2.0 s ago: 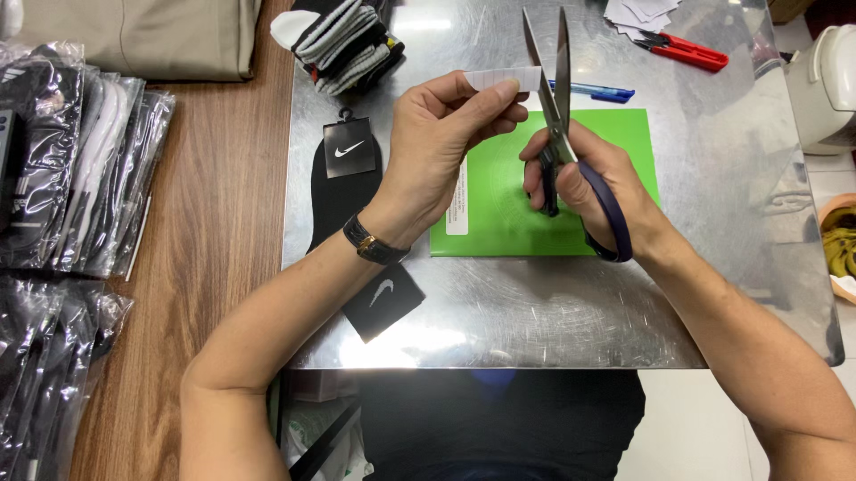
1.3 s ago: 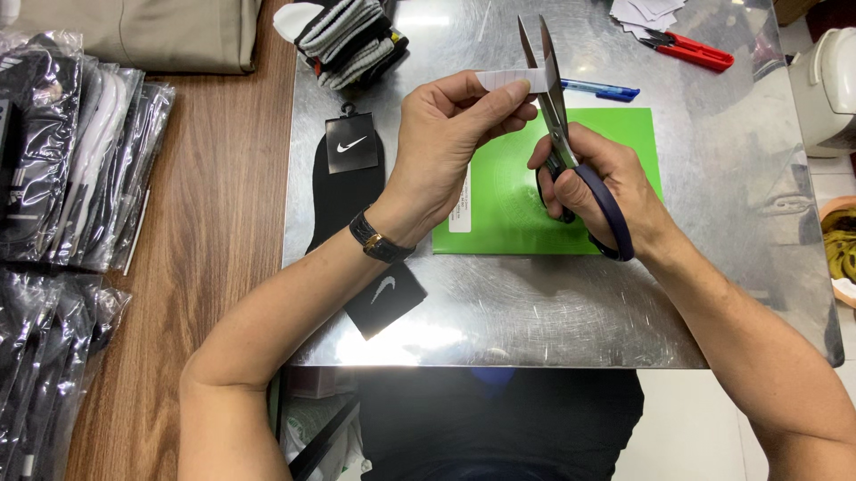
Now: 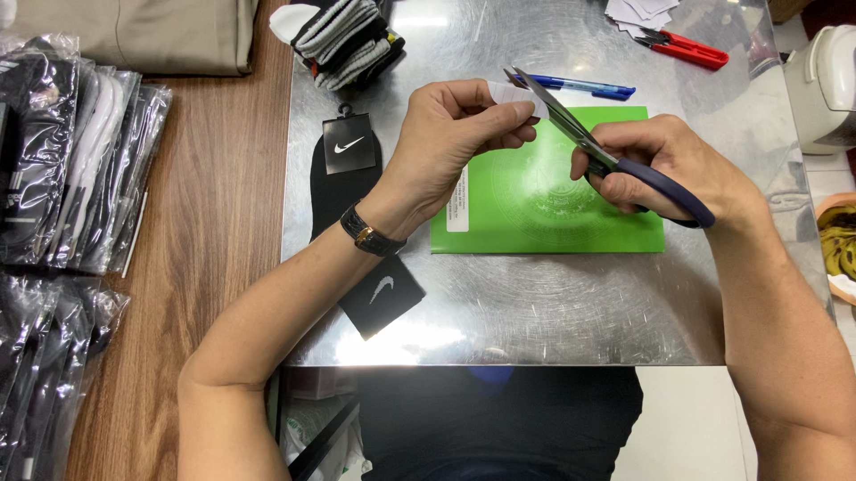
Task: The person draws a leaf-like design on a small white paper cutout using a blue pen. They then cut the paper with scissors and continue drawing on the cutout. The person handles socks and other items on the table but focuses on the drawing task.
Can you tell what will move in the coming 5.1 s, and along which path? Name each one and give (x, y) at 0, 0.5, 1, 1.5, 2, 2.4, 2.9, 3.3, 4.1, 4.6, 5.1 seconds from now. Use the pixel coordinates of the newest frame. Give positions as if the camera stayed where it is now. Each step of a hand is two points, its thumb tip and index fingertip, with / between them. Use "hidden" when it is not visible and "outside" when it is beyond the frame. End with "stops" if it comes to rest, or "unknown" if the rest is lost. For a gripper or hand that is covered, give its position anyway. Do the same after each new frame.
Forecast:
scissors with dark blue handles: (601, 158) (609, 154) (675, 104) (658, 155) stops
small white paper cutout: (519, 98) (520, 106) (499, 186) (498, 210) (502, 218) (509, 232) (506, 232) (505, 215) (504, 212) (511, 223) (511, 223)
blue ballpoint pen: (575, 86) (575, 86) (575, 86) (575, 86) (575, 86) (575, 86) (575, 86) (575, 86) (555, 156) (578, 168) (561, 157)
left hand: (523, 110)/(522, 118) (527, 115)/(527, 125) (492, 192)/(501, 182) (494, 214)/(488, 218) (493, 224)/(486, 225) (500, 233)/(498, 224) (485, 239)/(490, 234) (505, 260)/(496, 219) (503, 283)/(500, 216) (508, 293)/(506, 226) (507, 294)/(503, 227)
right hand: (601, 188)/(582, 173) (602, 181)/(587, 161) (678, 126)/(693, 87) (488, 227)/(487, 196) (517, 226)/(502, 200) (521, 220)/(506, 214) outside/(471, 15) (479, 34)/(488, 36) (571, 180)/(549, 162) (563, 193)/(561, 193) (533, 197)/(546, 194)

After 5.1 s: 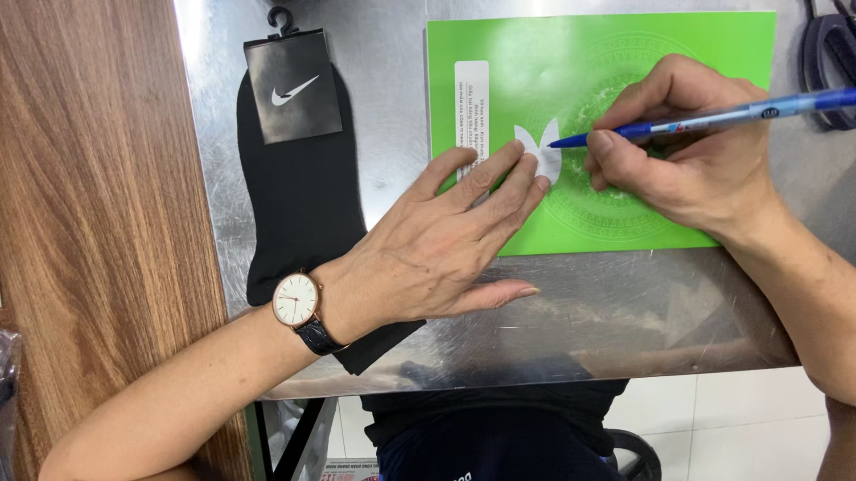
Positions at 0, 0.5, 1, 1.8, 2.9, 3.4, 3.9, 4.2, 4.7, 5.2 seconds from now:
blue ballpoint pen: (706, 120) (677, 133) (677, 132) (693, 114) (698, 110) (699, 113) (697, 123) (696, 127) (696, 133) (701, 147)
right hand: (593, 133)/(615, 127) (576, 146)/(610, 138) (574, 145)/(606, 138) (590, 117)/(624, 112) (590, 125)/(621, 121) (589, 129)/(620, 125) (587, 141)/(616, 137) (587, 141)/(621, 140) (585, 154)/(619, 152) (592, 168)/(621, 164)

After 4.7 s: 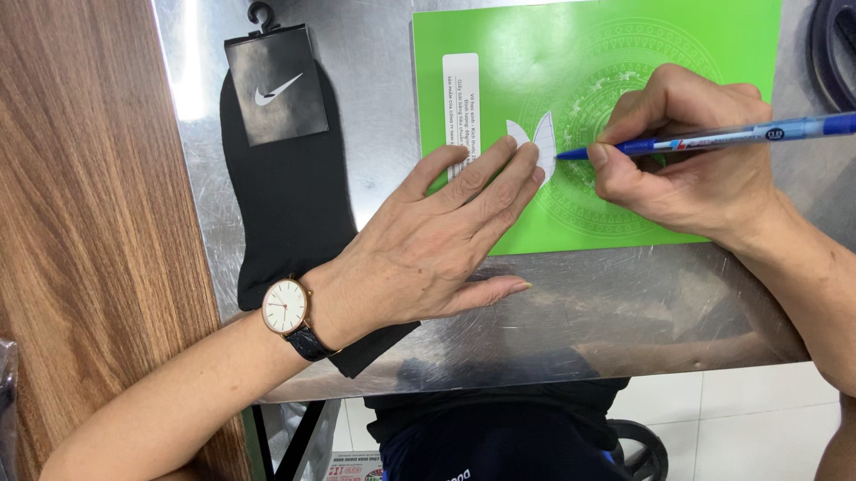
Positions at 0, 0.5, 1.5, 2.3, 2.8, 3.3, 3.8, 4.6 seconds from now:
small white paper cutout: (535, 148) (535, 148) (535, 148) (535, 148) (535, 148) (554, 131) (566, 138) (570, 125)
blue ballpoint pen: (712, 139) (713, 152) (731, 123) (727, 142) (765, 98) (738, 114) (777, 99) (750, 61)
left hand: (526, 289)/(533, 171) (530, 290)/(537, 174) (479, 268)/(532, 172) (474, 268)/(527, 171) (478, 258)/(534, 165) (476, 259)/(531, 164) (482, 258)/(541, 172) (479, 244)/(531, 164)
right hand: (588, 145)/(625, 144) (595, 160)/(627, 156) (599, 136)/(628, 125) (595, 166)/(620, 156) (626, 120)/(651, 104) (598, 133)/(629, 116) (619, 115)/(648, 103) (623, 85)/(631, 64)

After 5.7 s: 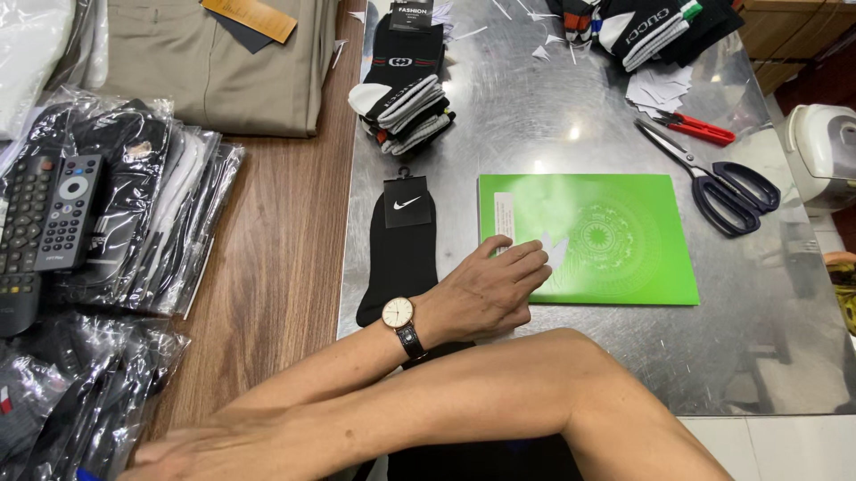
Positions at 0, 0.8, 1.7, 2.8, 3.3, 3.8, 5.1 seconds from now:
blue ballpoint pen: (88, 474) hidden (130, 460) (630, 192) (625, 197) (626, 197) (618, 205)
right hand: outside outside/(112, 478) outside (584, 196)/(582, 187) (577, 210)/(578, 207) (575, 208)/(577, 202) (570, 220)/(571, 212)

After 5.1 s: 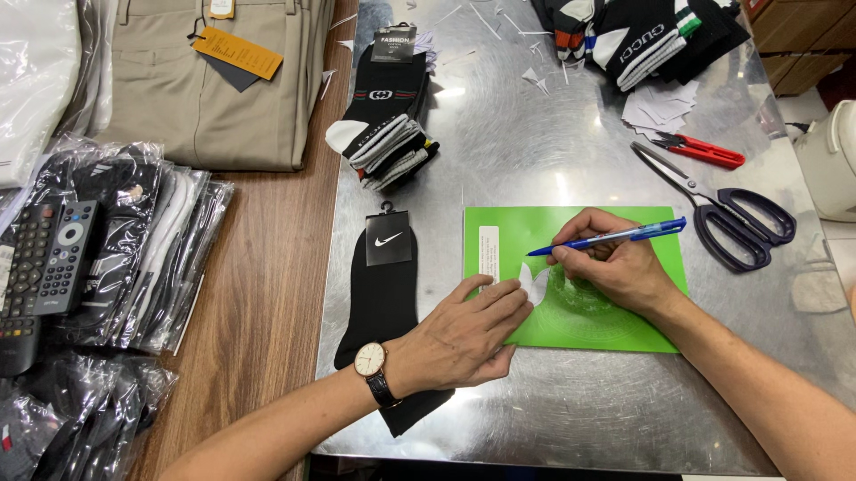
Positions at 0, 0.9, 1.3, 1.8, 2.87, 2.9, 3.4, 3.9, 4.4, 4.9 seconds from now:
blue ballpoint pen: (607, 238) (602, 249) (602, 252) (608, 261) (615, 276) (615, 276) (610, 274) (606, 275) (608, 273) (595, 257)
left hand: (506, 350)/(526, 305) (508, 358)/(526, 316) (511, 359)/(531, 313) (517, 358)/(529, 320) (517, 367)/(524, 329) (517, 367)/(524, 330) (517, 372)/(523, 337) (517, 374)/(521, 341) (516, 371)/(519, 344) (510, 356)/(522, 305)
right hand: (558, 255)/(560, 246) (555, 266)/(556, 259) (555, 268)/(554, 257) (560, 286)/(568, 281) (559, 299)/(573, 292) (559, 299)/(573, 292) (552, 292)/(568, 286) (550, 291)/(567, 287) (551, 285)/(567, 284) (548, 273)/(557, 271)

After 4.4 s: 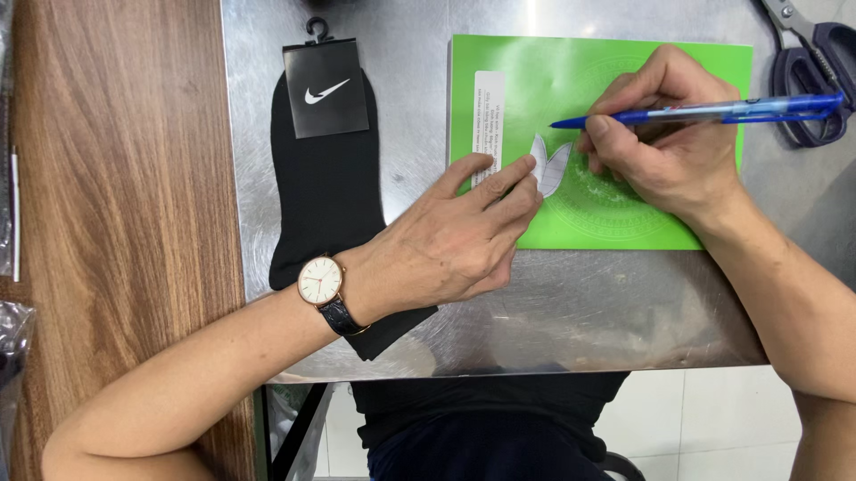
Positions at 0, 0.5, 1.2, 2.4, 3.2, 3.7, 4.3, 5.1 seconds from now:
small white paper cutout: (550, 167) (560, 136) (542, 161) (542, 161) (542, 161) (542, 161) (545, 162) (533, 165)
blue ballpoint pen: (695, 114) (682, 78) (671, 118) (661, 126) (658, 137) (658, 142) (657, 142) (672, 147)
left hand: (511, 249)/(520, 212) (510, 238)/(545, 166) (505, 241)/(535, 186) (504, 246)/(532, 194) (502, 244)/(529, 194) (503, 255)/(533, 186) (483, 257)/(528, 185) (476, 258)/(527, 189)
right hand: (587, 120)/(613, 120) (590, 99)/(603, 93) (574, 119)/(594, 120) (564, 140)/(584, 135) (560, 155)/(584, 150) (561, 166)/(583, 158) (565, 177)/(581, 170) (571, 171)/(591, 161)

